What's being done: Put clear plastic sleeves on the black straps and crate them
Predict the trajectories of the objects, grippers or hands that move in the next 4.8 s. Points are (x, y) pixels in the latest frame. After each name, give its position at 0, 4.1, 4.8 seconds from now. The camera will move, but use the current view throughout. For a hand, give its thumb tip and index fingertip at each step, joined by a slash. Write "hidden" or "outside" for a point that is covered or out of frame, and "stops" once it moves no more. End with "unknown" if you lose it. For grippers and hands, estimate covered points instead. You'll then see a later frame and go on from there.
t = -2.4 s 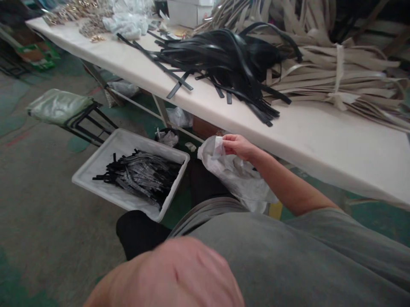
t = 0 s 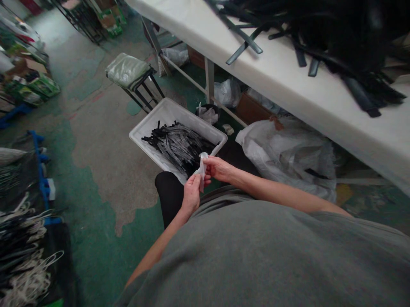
clear plastic sleeve: (202, 171) (189, 157) (148, 164)
bunch of black straps: hidden outside (204, 171)
left hand: (201, 173)/(205, 176) (196, 168)/(201, 167) (151, 151)/(153, 154)
right hand: (200, 161)/(204, 163) outside (236, 183)/(244, 185)

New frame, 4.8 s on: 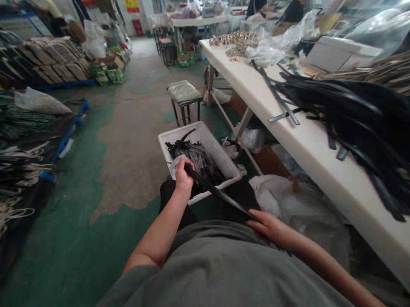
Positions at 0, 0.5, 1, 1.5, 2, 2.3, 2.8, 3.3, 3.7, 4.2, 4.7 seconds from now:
clear plastic sleeve: (175, 166) (209, 165) (207, 170) (209, 178) (208, 179) (208, 180) (201, 177) (198, 176) (200, 177) (210, 181) (206, 174)
bunch of black straps: (221, 195) (226, 194) (231, 192) (235, 193) (232, 184) (244, 191) (244, 183) (239, 182) (233, 178) (225, 179) (226, 174)
left hand: (183, 156)/(183, 159) (232, 177)/(231, 177) (219, 175)/(216, 173) (220, 184)/(218, 183) (222, 186)/(220, 185) (222, 185)/(218, 187) (215, 180)/(212, 182) (212, 180)/(209, 182) (215, 183)/(212, 184) (223, 191)/(220, 194) (223, 186)/(219, 187)

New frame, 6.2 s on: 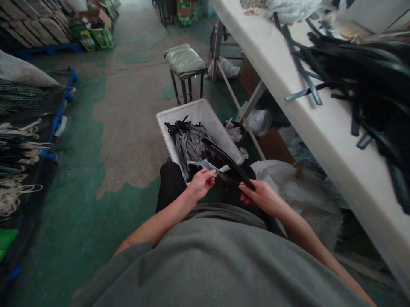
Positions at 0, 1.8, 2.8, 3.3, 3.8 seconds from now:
clear plastic sleeve: (200, 165) (207, 178) (235, 179) (246, 185) (198, 124)
bunch of black straps: (238, 172) hidden (254, 151) (294, 173) (332, 207)
single black strap: (229, 181) (207, 178) (235, 179) (243, 186) (198, 122)
left hand: (220, 173)/(214, 175) (179, 129)/(181, 130) (238, 180)/(240, 175) (217, 198)/(212, 200) (205, 134)/(201, 123)

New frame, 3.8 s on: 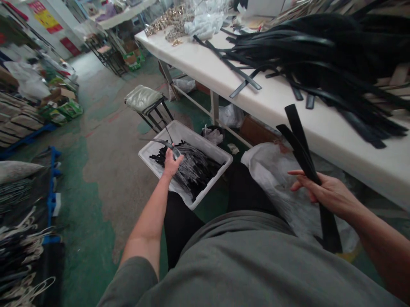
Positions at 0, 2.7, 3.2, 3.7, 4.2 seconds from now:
bunch of black straps: (312, 175) (290, 147) (237, 122) (210, 156) (202, 163)
clear plastic sleeve: hidden (265, 141) (213, 166) (190, 186) (196, 199)
left hand: (181, 156)/(174, 147) (229, 221)/(242, 217) (214, 187)/(216, 184) (190, 194)/(194, 196) (202, 195)/(204, 195)
right hand: (293, 175)/(288, 174) (268, 149)/(274, 151) (223, 134)/(230, 134) (198, 161)/(202, 168) (194, 178)/(193, 173)

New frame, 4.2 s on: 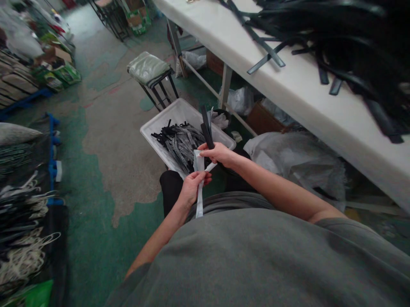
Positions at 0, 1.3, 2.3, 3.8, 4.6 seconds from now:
bunch of black straps: (209, 141) (206, 138) (191, 151) (196, 140) (208, 131)
clear plastic sleeve: (199, 175) (196, 161) (198, 166) (204, 170) (204, 158)
left hand: (206, 171)/(207, 173) (197, 151)/(190, 156) (187, 148)/(189, 154) (204, 162)/(203, 161) (204, 171)/(203, 171)
right hand: (199, 155)/(199, 151) (197, 152)/(198, 152) (199, 169)/(202, 170) (199, 152)/(201, 153) (206, 145)/(207, 147)

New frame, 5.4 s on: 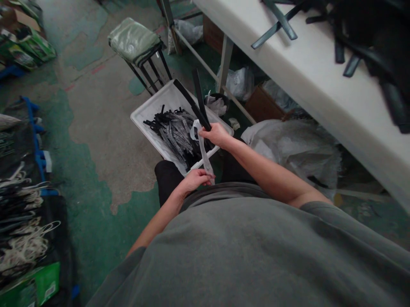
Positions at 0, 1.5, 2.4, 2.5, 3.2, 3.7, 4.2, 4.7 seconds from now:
bunch of black straps: (202, 118) (198, 143) (186, 141) (187, 139) (211, 129) (223, 130) (222, 148) (216, 143)
clear plastic sleeve: (203, 152) (204, 167) (200, 167) (199, 164) (202, 157) (175, 128) (172, 149) (188, 156)
left hand: (213, 179)/(215, 178) (213, 174)/(215, 176) (207, 175)/(207, 172) (207, 176)/(207, 172) (198, 175)/(197, 173) (125, 140)/(120, 133) (177, 147)/(178, 149) (191, 149)/(190, 152)
right hand: (201, 133)/(203, 135) (196, 161)/(199, 162) (194, 160)/(197, 159) (195, 158)/(198, 159) (205, 139)/(207, 144) (224, 139)/(221, 143) (221, 162)/(223, 168) (203, 157)/(206, 161)

